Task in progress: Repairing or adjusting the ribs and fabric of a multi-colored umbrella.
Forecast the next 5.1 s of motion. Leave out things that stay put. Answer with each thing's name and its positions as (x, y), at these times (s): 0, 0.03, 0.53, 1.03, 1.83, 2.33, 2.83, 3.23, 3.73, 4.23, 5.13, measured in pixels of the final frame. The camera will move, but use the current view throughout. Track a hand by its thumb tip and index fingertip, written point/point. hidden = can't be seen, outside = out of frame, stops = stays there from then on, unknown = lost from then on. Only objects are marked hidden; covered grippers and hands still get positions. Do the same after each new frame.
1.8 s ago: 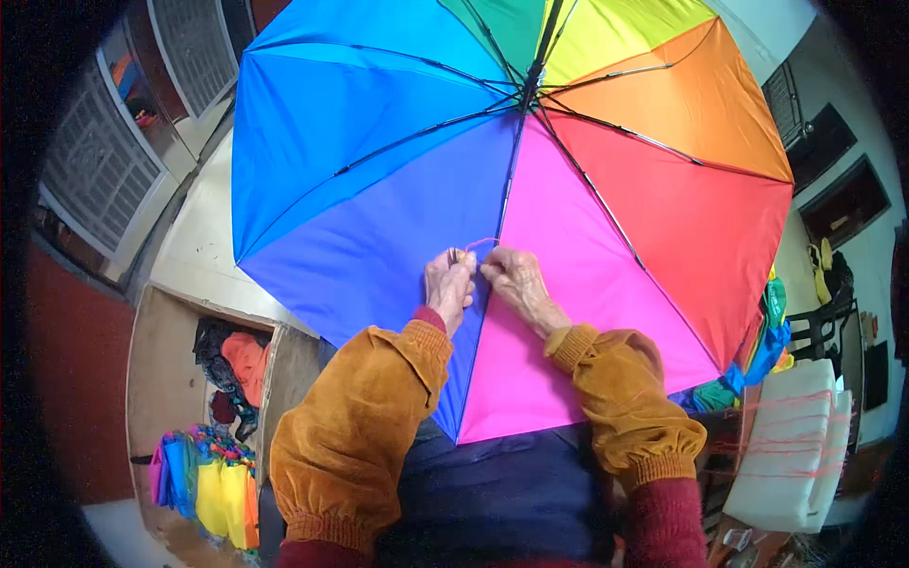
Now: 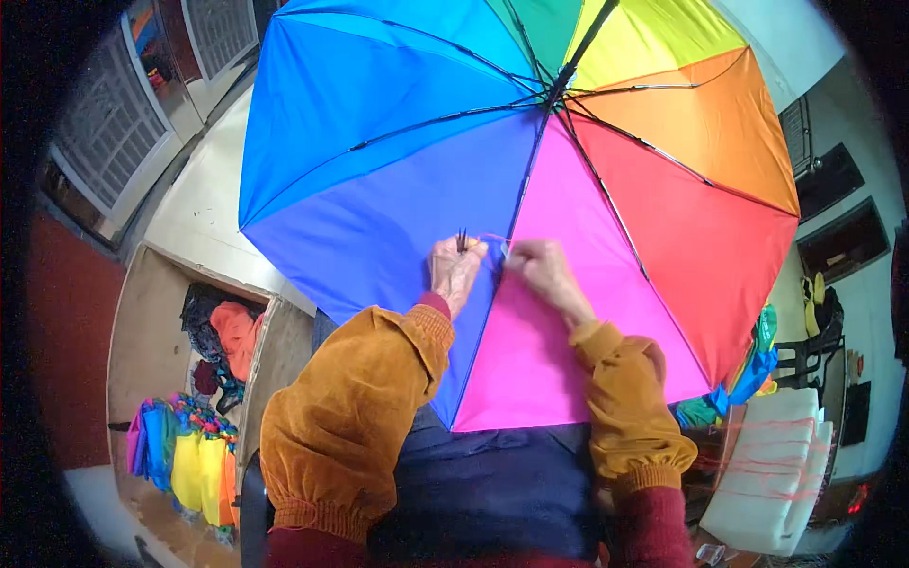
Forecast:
small black thread snips: (462, 243) (460, 243) (459, 246) (466, 244) (470, 257) (470, 267) (471, 268) (473, 269) (487, 216) (500, 172) (497, 180)
sewing needle with pink thread: (497, 244) (494, 249) (491, 248) (519, 229) (532, 175) (549, 130) (532, 123) (494, 119) (553, 74) (610, 213) (532, 192)
left hand: (483, 249)/(476, 257) (480, 247)/(474, 257) (481, 251)/(475, 255) (486, 249)/(484, 253) (481, 268)/(480, 270) (484, 270)/(482, 272) (480, 268)/(474, 254) (474, 277)/(471, 269) (478, 251)/(469, 252) (508, 181)/(508, 190) (522, 186)/(521, 185)
right hand: (515, 247)/(518, 252) (505, 267)/(509, 270) (498, 262)/(504, 265) (530, 215)/(528, 223) (536, 172)/(532, 178) (558, 123)/(549, 129) (534, 117)/(529, 127) (496, 111)/(492, 123) (571, 72)/(557, 83) (617, 212)/(610, 213) (540, 195)/(540, 196)

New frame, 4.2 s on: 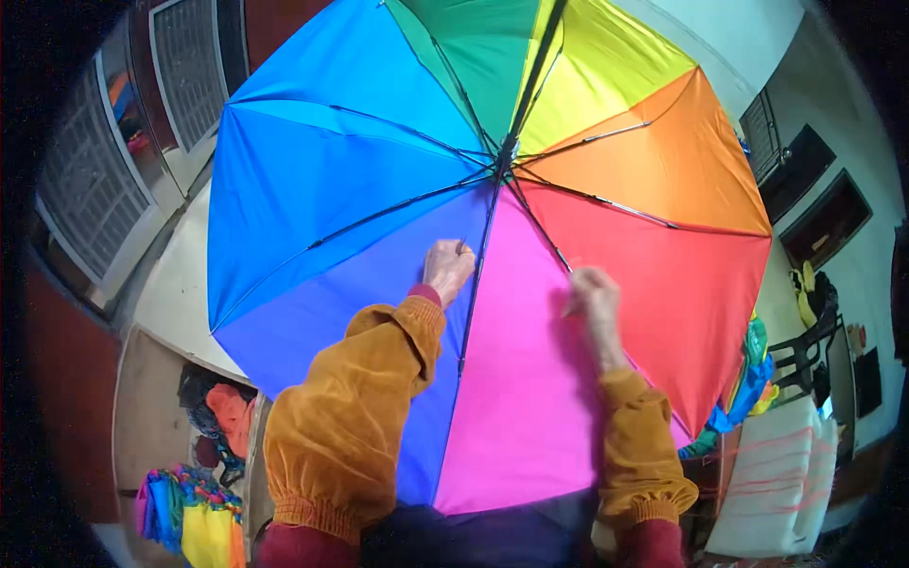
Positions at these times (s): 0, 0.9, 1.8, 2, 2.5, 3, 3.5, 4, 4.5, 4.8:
sewing needle with pink thread: (571, 277) (495, 263) (484, 255) (488, 259) (495, 255) (566, 241) (571, 257) (495, 268) (492, 259) (481, 254)
left hand: (470, 255)/(469, 265) (483, 259)/(482, 259) (474, 248)/(476, 257) (483, 250)/(482, 258) (486, 248)/(483, 256) (485, 254)/(479, 263) (490, 256)/(480, 264) (479, 256)/(478, 262) (484, 251)/(481, 256) (466, 244)/(465, 252)
right hand: (578, 276)/(571, 277) (503, 265)/(502, 266) (491, 287)/(501, 293) (494, 286)/(502, 295) (505, 255)/(509, 253) (566, 251)/(570, 249) (588, 246)/(584, 248) (510, 281)/(511, 277) (501, 263)/(497, 259) (518, 247)/(517, 246)

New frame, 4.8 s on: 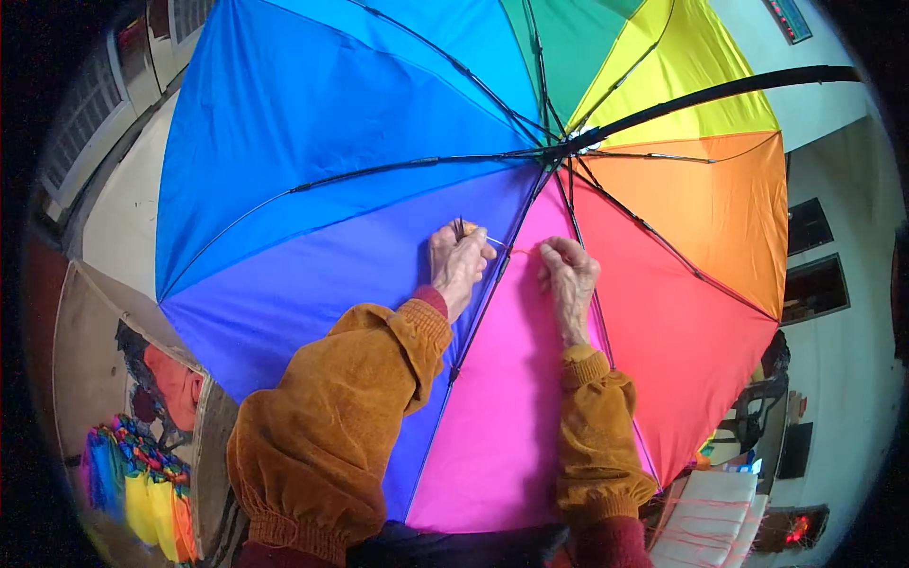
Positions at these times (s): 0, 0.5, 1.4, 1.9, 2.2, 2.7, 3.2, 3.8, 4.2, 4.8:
small black thread snips: (459, 230) (468, 234) (498, 254) (489, 247) (499, 253) (482, 244) (466, 240) (471, 250) (484, 253) (488, 249)
sewing needle with pink thread: (500, 244) (509, 248) (521, 257) (547, 242) (633, 275) (602, 279) (502, 257) (507, 254) (510, 232) (514, 222)
left hand: (487, 229)/(483, 237) (493, 236)/(489, 244) (515, 259)/(503, 263) (510, 265)/(497, 265) (514, 263)/(500, 263) (509, 258)/(498, 260) (493, 247)/(490, 259) (498, 256)/(493, 267) (503, 262)/(497, 267) (508, 259)/(496, 265)
right hand: (545, 249)/(542, 246) (546, 250)/(543, 248) (536, 266)/(538, 263) (575, 241)/(567, 252) (638, 273)/(632, 280) (614, 267)/(607, 270) (514, 270)/(514, 273) (518, 261)/(516, 257) (513, 243)/(521, 233) (510, 204)/(513, 214)

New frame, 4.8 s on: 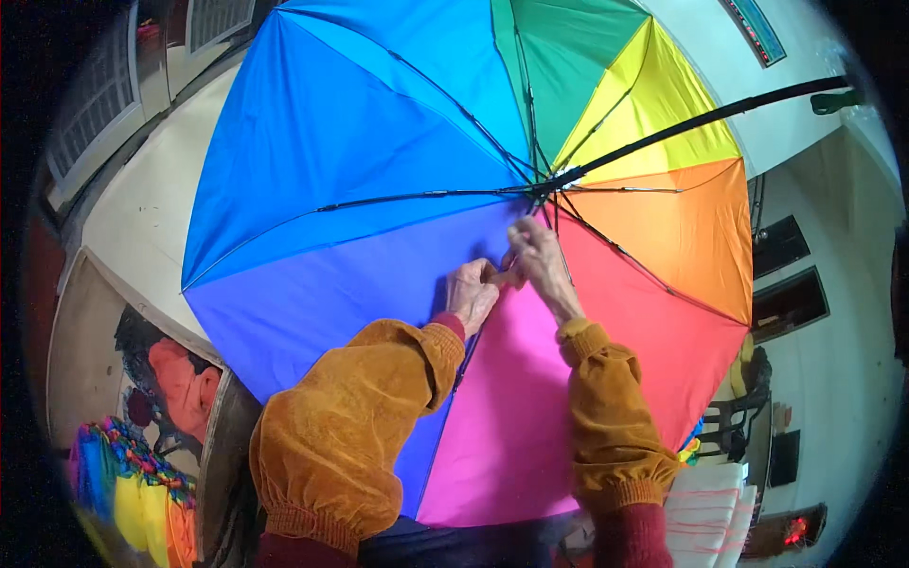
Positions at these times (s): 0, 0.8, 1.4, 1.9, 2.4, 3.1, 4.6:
small black thread snips: (487, 273) (472, 251) (483, 265) (480, 300) (487, 286) (495, 268) (484, 259)
sewing needle with pink thread: (511, 248) (508, 265) (509, 263) (557, 230) (552, 223) (539, 173) (509, 258)
left hand: (504, 281)/(494, 286) (498, 255)/(491, 261) (503, 267)/(495, 278) (492, 251)/(492, 253) (498, 262)/(492, 268) (512, 268)/(507, 273) (504, 272)/(499, 275)
right hand: (509, 233)/(511, 242) (521, 274)/(524, 275) (513, 273)/(511, 266) (555, 235)/(546, 239) (557, 229)/(547, 240) (548, 176)/(537, 186) (515, 270)/(509, 265)

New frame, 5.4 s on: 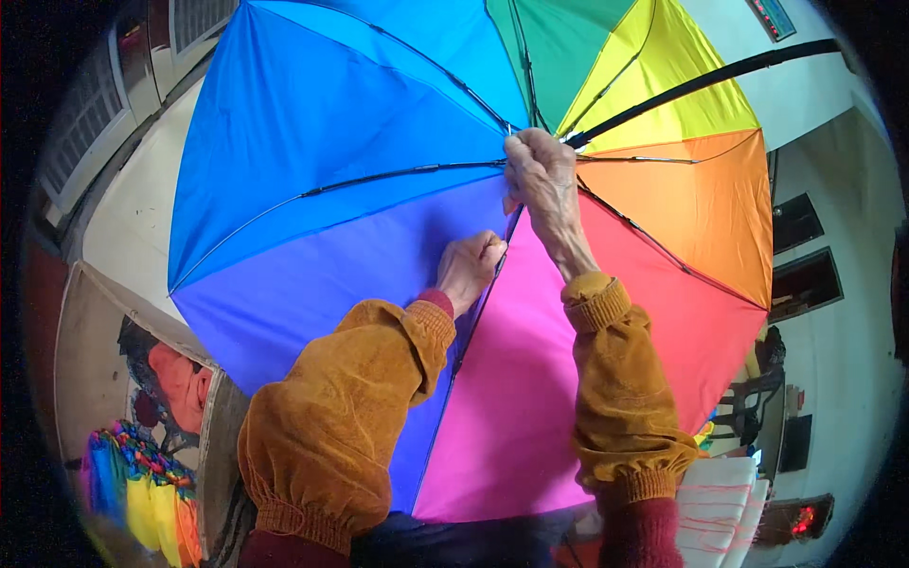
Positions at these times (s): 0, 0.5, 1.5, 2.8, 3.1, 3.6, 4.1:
sewing needle with pink thread: (508, 133) (477, 160) (474, 169) (530, 196) (526, 167) (480, 154) (464, 156)
left hand: (502, 244)/(496, 252) (497, 254)/(486, 259) (508, 248)/(493, 252) (497, 243)/(486, 255) (486, 257)/(472, 263) (492, 260)/(472, 255) (494, 249)/(480, 258)
right hand: (510, 137)/(502, 148) (494, 164)/(475, 162) (494, 174)/(474, 175) (544, 209)/(524, 205) (546, 177)/(525, 174) (501, 155)/(480, 157) (483, 158)/(463, 160)

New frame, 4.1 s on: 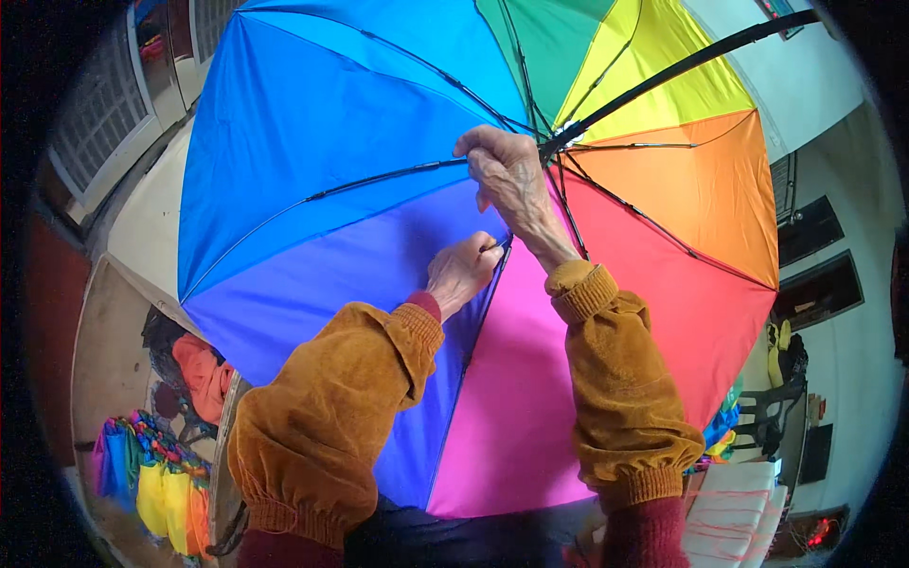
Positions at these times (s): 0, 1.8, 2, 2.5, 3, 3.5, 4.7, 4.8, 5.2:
small black thread snips: (493, 246) (502, 240) (494, 232) (487, 276) (480, 322) (473, 367) (476, 234) (478, 236) (485, 235)
sewing needle with pink thread: (457, 153) (477, 175) (454, 168) (467, 303) (592, 285) (577, 308) (506, 264) (507, 263) (511, 252)
left hand: (498, 247)/(486, 256) (501, 246)/(496, 247) (501, 238)/(493, 241) (314, 203)/(310, 196) (431, 342)/(423, 343) (473, 378)/(457, 374) (498, 253)/(498, 256) (500, 252)/(499, 255) (507, 247)/(501, 254)
right hand: (475, 154)/(457, 157) (496, 178)/(478, 181) (482, 160)/(461, 161) (487, 303)/(478, 305) (592, 291)/(588, 289) (594, 299)/(591, 300) (523, 275)/(523, 277) (523, 274)/(523, 275) (520, 264)/(520, 264)

